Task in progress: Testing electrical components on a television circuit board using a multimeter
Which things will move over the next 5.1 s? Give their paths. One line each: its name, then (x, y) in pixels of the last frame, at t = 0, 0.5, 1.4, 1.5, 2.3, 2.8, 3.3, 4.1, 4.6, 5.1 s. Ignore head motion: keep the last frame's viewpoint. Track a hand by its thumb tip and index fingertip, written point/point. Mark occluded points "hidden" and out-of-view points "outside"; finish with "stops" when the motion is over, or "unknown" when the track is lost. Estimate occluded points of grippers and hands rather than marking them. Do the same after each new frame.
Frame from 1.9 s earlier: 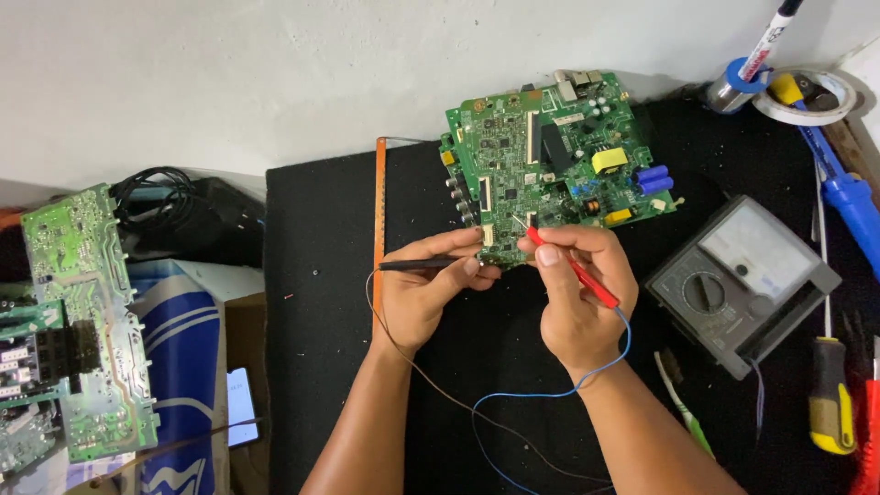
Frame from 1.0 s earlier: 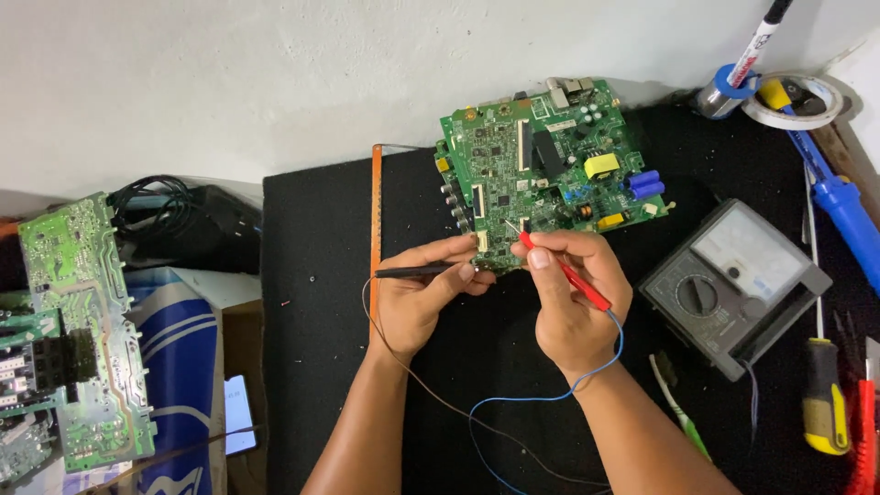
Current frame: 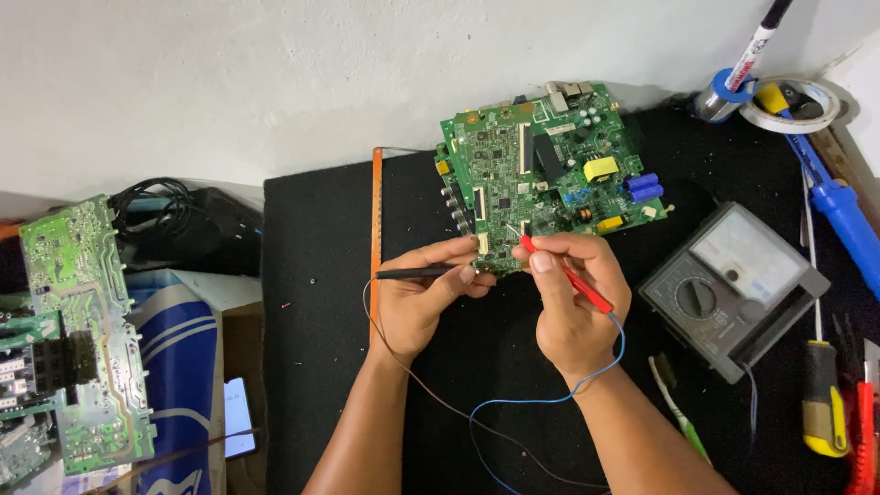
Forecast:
black multimeter probe: (418, 272) (417, 273) (416, 271) (414, 271) (416, 271) (416, 271) (416, 271) (417, 273) (399, 260) (395, 259)
small green circuit board with white connectors: (499, 183) (497, 183) (494, 180) (495, 180) (497, 180) (494, 179) (495, 179) (510, 177) (485, 191) (489, 204)
left hand: (473, 273)/(470, 240) (473, 272)/(470, 240) (470, 273)/(467, 240) (471, 272)/(468, 238) (471, 272)/(470, 239) (472, 272)/(471, 239) (472, 272)/(469, 240) (477, 272)/(474, 243) (444, 248)/(442, 233) (440, 250)/(434, 228)
right hand: (541, 252)/(541, 243) (537, 251)/(536, 243) (538, 250)/(536, 239) (543, 249)/(541, 241) (541, 250)/(541, 242) (539, 249)/(537, 241) (538, 247)/(536, 239) (546, 245)/(545, 238) (526, 256)/(530, 249) (525, 261)/(529, 251)

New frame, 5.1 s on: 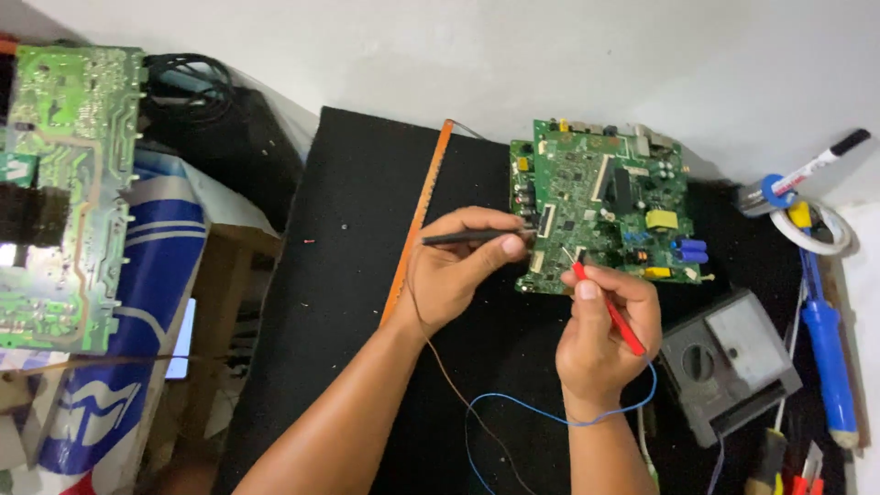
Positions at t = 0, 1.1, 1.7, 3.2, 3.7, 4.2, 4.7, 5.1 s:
black multimeter probe: (466, 237) (476, 247) (475, 248) (472, 251) (482, 250) (480, 251) (479, 251) (471, 251)
small green circuit board with white connectors: (571, 217) (553, 215) stops
left hand: (519, 243)/(515, 221) (528, 253)/(526, 235) (530, 255)/(527, 239) (529, 259)/(518, 248) (534, 256)/(527, 242) (534, 256)/(526, 244) (531, 255)/(526, 243) (527, 259)/(517, 247)
right hand: (588, 281)/(591, 274) (569, 283)/(573, 279) (568, 284)/(570, 279) (580, 286)/(581, 274) (578, 279)/(581, 275) stops

